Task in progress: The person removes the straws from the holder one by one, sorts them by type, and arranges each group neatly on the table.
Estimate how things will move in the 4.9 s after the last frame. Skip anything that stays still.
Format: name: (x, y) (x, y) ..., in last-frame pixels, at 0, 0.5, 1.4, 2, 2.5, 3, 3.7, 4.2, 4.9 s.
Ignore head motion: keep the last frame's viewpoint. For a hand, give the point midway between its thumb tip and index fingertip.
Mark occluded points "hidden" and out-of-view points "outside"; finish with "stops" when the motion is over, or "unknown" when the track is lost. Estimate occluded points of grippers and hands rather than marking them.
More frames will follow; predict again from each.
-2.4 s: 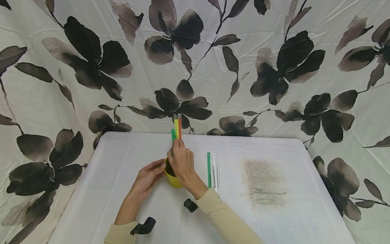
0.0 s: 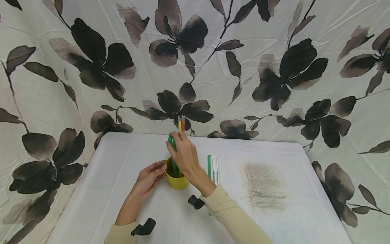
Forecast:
green wrapped straw: (174, 157) (175, 158) (191, 152) (206, 144) (220, 145) (228, 155) (230, 172) (227, 180) (223, 184)
right hand: (163, 139) (166, 149) (186, 142) (207, 130) (220, 128) (226, 137) (225, 153) (221, 161) (215, 166)

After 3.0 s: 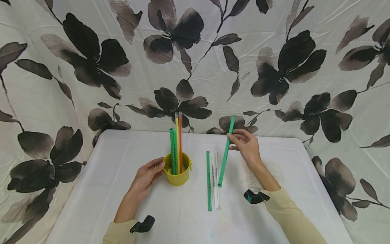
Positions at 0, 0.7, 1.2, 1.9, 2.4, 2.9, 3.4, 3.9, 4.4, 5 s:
green wrapped straw: (226, 152) (228, 169) (225, 177) (221, 180) (220, 182) stops
right hand: (224, 133) (224, 149) (220, 158) (214, 162) (214, 162) (216, 157) (211, 150) (205, 142) (194, 138) (178, 136)

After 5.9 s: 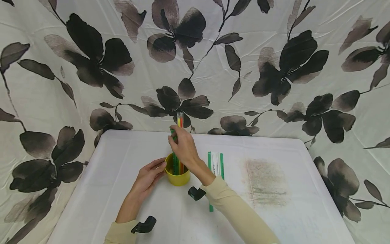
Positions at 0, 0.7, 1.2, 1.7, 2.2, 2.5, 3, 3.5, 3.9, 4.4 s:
green wrapped straw: hidden (173, 155) (172, 157) (176, 155) (186, 147) (194, 144) (206, 138) (219, 145) (226, 153) (232, 164)
right hand: (164, 132) (163, 136) (162, 144) (169, 144) (183, 132) (194, 126) (210, 120) (221, 126) (226, 133) (228, 144)

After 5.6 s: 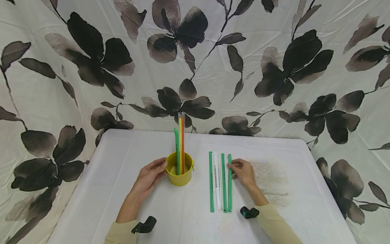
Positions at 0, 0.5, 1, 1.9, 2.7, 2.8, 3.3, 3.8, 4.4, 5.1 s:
green wrapped straw: (230, 183) (229, 184) (227, 174) stops
right hand: (223, 162) (223, 161) (221, 151) (209, 135) (189, 130) (186, 130) (172, 132) (169, 133) (162, 140) (162, 148)

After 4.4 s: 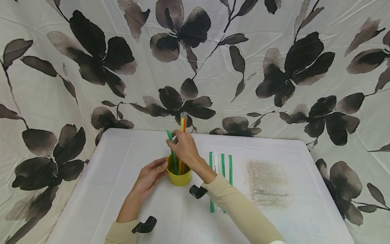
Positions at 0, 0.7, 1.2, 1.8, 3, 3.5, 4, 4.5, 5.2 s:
green wrapped straw: (173, 152) (172, 156) (183, 149) (201, 140) (235, 170) (238, 184) (234, 188) stops
right hand: (164, 140) (163, 148) (178, 136) (202, 124) (229, 149) (231, 162) (227, 167) stops

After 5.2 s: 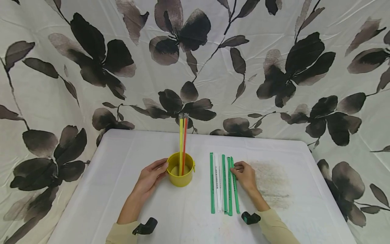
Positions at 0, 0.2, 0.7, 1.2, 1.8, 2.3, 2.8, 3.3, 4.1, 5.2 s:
red straw in clear wrapper: (185, 145) (185, 145) (185, 145) (185, 145) (185, 145) (185, 145) (184, 146) (185, 145) (199, 137) (235, 141)
right hand: (226, 166) (227, 166) (230, 161) (225, 152) (211, 142) (194, 140) (180, 143) (179, 144) (195, 131) (234, 132)

